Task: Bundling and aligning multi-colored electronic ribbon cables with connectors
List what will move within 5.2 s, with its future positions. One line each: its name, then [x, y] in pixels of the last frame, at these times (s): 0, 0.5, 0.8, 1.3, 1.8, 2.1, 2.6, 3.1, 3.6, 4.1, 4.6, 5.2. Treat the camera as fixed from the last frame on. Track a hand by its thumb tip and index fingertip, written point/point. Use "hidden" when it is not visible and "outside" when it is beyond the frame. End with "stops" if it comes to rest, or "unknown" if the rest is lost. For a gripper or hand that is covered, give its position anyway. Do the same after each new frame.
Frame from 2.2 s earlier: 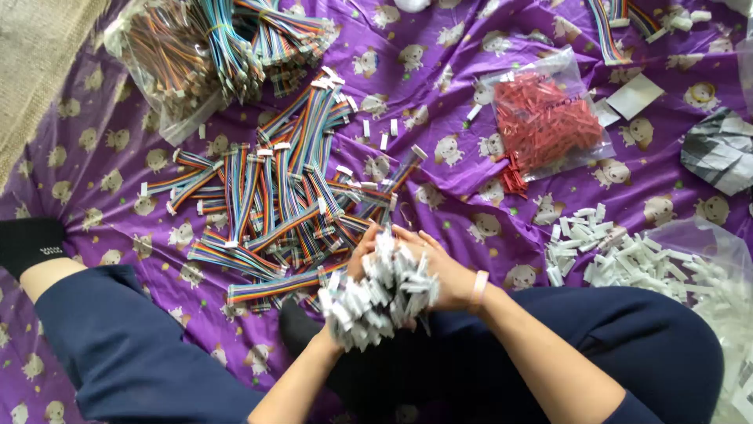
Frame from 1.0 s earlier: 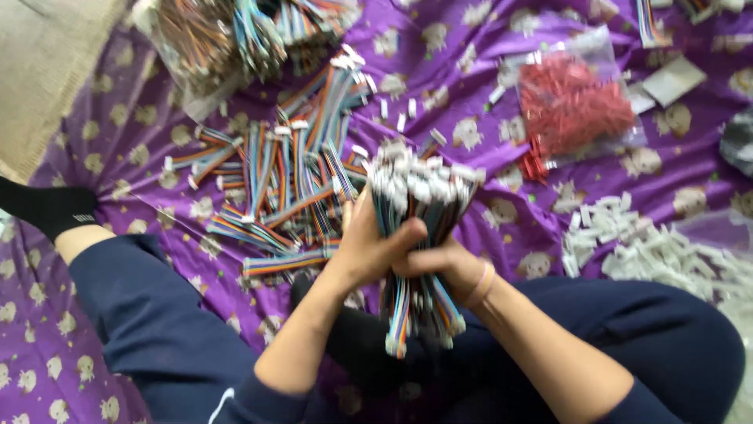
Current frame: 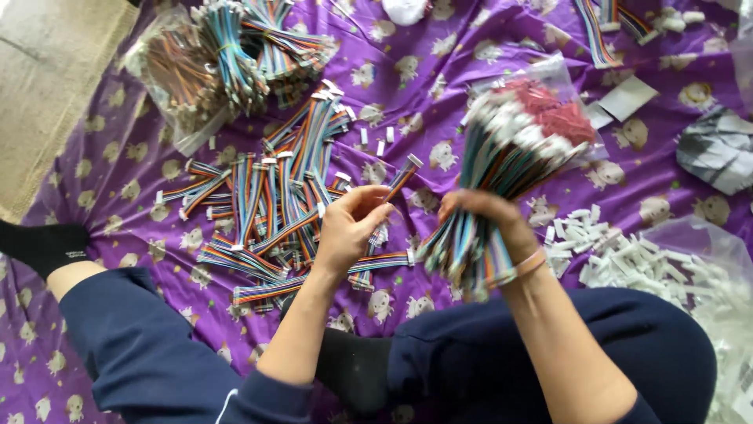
large bundle of rainbow ribbon cables: [494, 194] [424, 229] [419, 232] [441, 226] [396, 250] [414, 276] [427, 229] [421, 218] [439, 270] [402, 262] [402, 276] [421, 272]
thin yellow rubber band: hidden hidden hidden hidden [330, 244] hidden hidden hidden [327, 248] [337, 262] [357, 278] hidden
left hand: [393, 211]/[391, 190] [395, 245]/[390, 220] [374, 242]/[374, 230] [357, 225]/[367, 220] [366, 294]/[331, 193] [406, 321]/[419, 239] [337, 252]/[326, 287] [327, 226]/[320, 208] [378, 345]/[340, 193] [386, 324]/[338, 204] [391, 318]/[358, 215] [401, 264]/[365, 223]
right hand: [466, 199]/[452, 195] [398, 243]/[396, 226] [391, 254]/[394, 232] [409, 239]/[399, 232] [383, 285]/[384, 239] [395, 294]/[382, 260] [397, 277]/[400, 249] [375, 263]/[388, 240] [427, 278]/[442, 244] [407, 271]/[418, 249] [393, 301]/[401, 277] [404, 285]/[397, 271]

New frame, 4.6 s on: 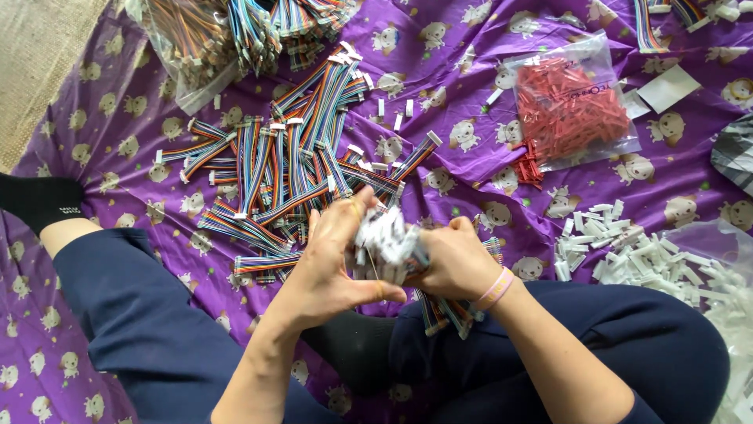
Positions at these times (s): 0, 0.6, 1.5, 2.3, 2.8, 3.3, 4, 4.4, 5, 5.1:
large bundle of rainbow ribbon cables: [412, 259] [429, 256] [399, 271] [458, 229] [440, 226] [366, 220] outside stops
thin yellow rubber band: [371, 259] hidden hidden [450, 221] hidden hidden hidden hidden hidden hidden
handful of rainbow ribbon cables: [324, 108] [324, 108] [324, 108] [324, 108] [324, 108] [324, 108] [324, 108] [324, 118] [293, 132] [327, 150]
left hand: [403, 303]/[376, 193] [416, 248]/[378, 202] [363, 229]/[367, 251] [372, 211]/[371, 214] [382, 249]/[389, 217] [362, 223]/[366, 197] [240, 37]/[228, 31] [345, 137]/[306, 83] [336, 132]/[322, 114] [375, 152]/[351, 115]
right hand: [400, 284]/[410, 260] [412, 268]/[405, 253] [408, 308]/[387, 266] [470, 220]/[419, 218] [422, 209]/[406, 220] [410, 219]/[378, 209] [428, 183]/[417, 180] [425, 193]/[418, 187] [418, 178]/[422, 136] [398, 220]/[415, 130]

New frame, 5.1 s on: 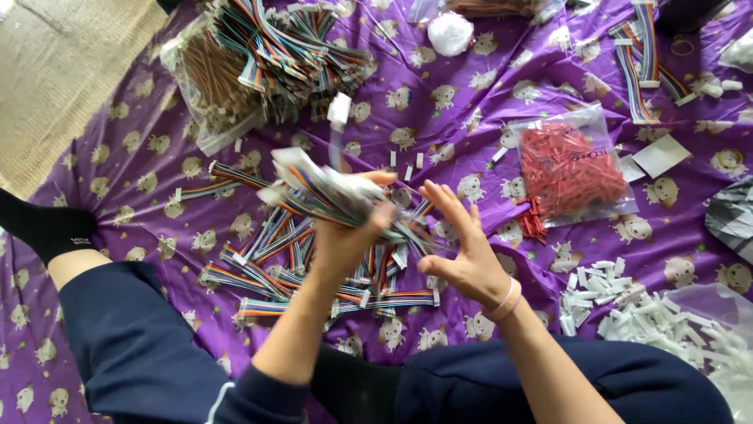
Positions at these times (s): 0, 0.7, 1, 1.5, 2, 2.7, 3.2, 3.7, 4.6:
handful of rainbow ribbon cables: [347, 200] [411, 211] [454, 222] [527, 214] [497, 228] [491, 227] [484, 225] [494, 222] [485, 235]
small bunch of rainbow ribbon cables: hidden hidden [252, 197] [247, 195] [250, 211] [233, 202] [277, 191] [301, 145] [312, 199]
left hand: [391, 203]/[370, 168] [428, 219]/[413, 221] [444, 265]/[432, 231] [268, 206]/[264, 188] [222, 220]/[221, 206] [264, 214]/[255, 209] [304, 185]/[304, 184] [317, 135]/[327, 145] [321, 206]/[325, 198]
right hand: [412, 269]/[428, 183] [401, 248]/[420, 205] [422, 217]/[426, 214] [525, 181]/[517, 194] [492, 194]/[491, 202] [485, 196]/[480, 203] [470, 205]/[467, 202] [474, 203]/[472, 197] [475, 198]/[469, 196]

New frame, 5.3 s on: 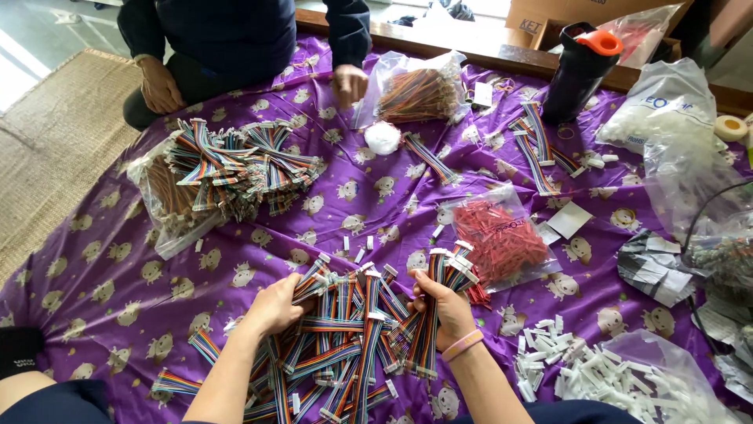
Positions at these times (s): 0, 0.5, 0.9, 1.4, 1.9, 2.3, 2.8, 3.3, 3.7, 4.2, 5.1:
handful of rainbow ribbon cables: [433, 309] [427, 306] [428, 298] [550, 195] [534, 204] [420, 291] [403, 333] [412, 314] [404, 309] [367, 351] hidden
small bunch of rainbow ribbon cables: [300, 292] [295, 294] [315, 285] [322, 289] [308, 294] [333, 288] [388, 318] [400, 316] [390, 316] hidden hidden
single rainbow ribbon cable with white connectors: [429, 158] [429, 158] [429, 158] [429, 158] [429, 158] [429, 158] [429, 158] [429, 158] [419, 168] [413, 290] [449, 340]
left hand: [297, 309]/[299, 283] [310, 306]/[303, 290] [335, 284]/[334, 285] [340, 293]/[325, 300] [331, 295]/[319, 306] [357, 279]/[362, 280] [409, 301]/[399, 289] [438, 152]/[418, 178] [406, 180]/[403, 182] [371, 302]/[374, 299] [465, 269]/[469, 267]
right hand: [417, 273]/[408, 272] [411, 277]/[405, 274] [410, 268]/[403, 263] [544, 161]/[550, 164] [531, 168]/[538, 176] [399, 257]/[391, 254] [388, 337]/[382, 306] [388, 330]/[390, 325] [376, 308]/[390, 289] [462, 292]/[451, 277] [499, 279]/[488, 265]

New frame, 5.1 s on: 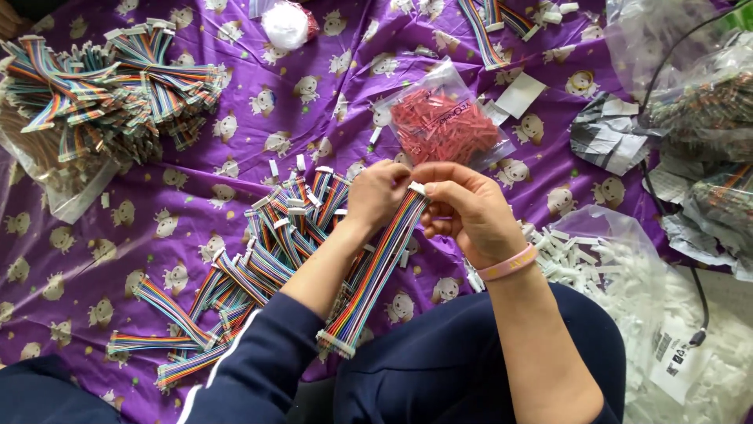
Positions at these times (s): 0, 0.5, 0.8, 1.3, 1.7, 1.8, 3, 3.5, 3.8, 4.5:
single rainbow ribbon cable with white connectors: [374, 269] [360, 251] [358, 268] [335, 285] [331, 253] [330, 255] [322, 193] [325, 252] [328, 253] hidden
single rainbow ribbon cable with white connectors: hidden hidden hidden hidden hidden hidden [269, 292] [312, 256] [318, 257] [176, 255]
left hand: [406, 180]/[410, 177] [363, 202]/[375, 195] [368, 233]/[374, 218] [358, 245]/[361, 218] [355, 249]/[356, 225] [353, 252]/[354, 230] [251, 256]/[246, 257] [326, 249]/[328, 227] [330, 244]/[337, 230] [214, 241]/[218, 254]
right hand: [426, 190]/[415, 175] [385, 207]/[374, 210] [384, 215]/[376, 213] [372, 232]/[365, 225] [371, 233]/[369, 224] [368, 238]/[364, 236] [387, 202]/[385, 193] [356, 236]/[351, 227] [355, 238]/[350, 230] [325, 259]/[323, 250]

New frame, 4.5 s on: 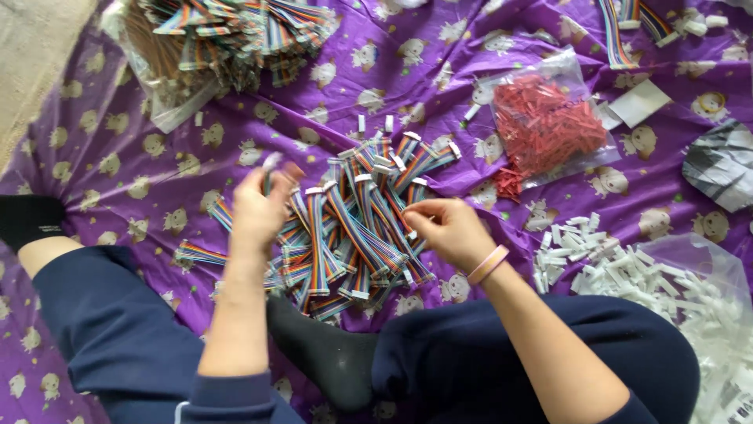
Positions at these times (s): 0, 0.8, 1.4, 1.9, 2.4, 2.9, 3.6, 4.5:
loose bunch of rainbow ribbon cables: [365, 218] [371, 214] [384, 200] [378, 180] [373, 214] [379, 224] [380, 217] [382, 230]
left hand: [308, 175]/[304, 189] [375, 186]/[334, 169] [397, 199]/[361, 181] [383, 197]/[341, 173] [356, 207]/[340, 202] [357, 206]/[368, 204] [246, 191]/[273, 194] [343, 235]/[365, 234]
right hand: [405, 218]/[402, 210] [398, 217]/[418, 207] [387, 214]/[403, 185] [373, 213]/[383, 175] [395, 199]/[429, 182] [391, 187]/[387, 174] [348, 262]/[345, 238] [383, 247]/[403, 224]

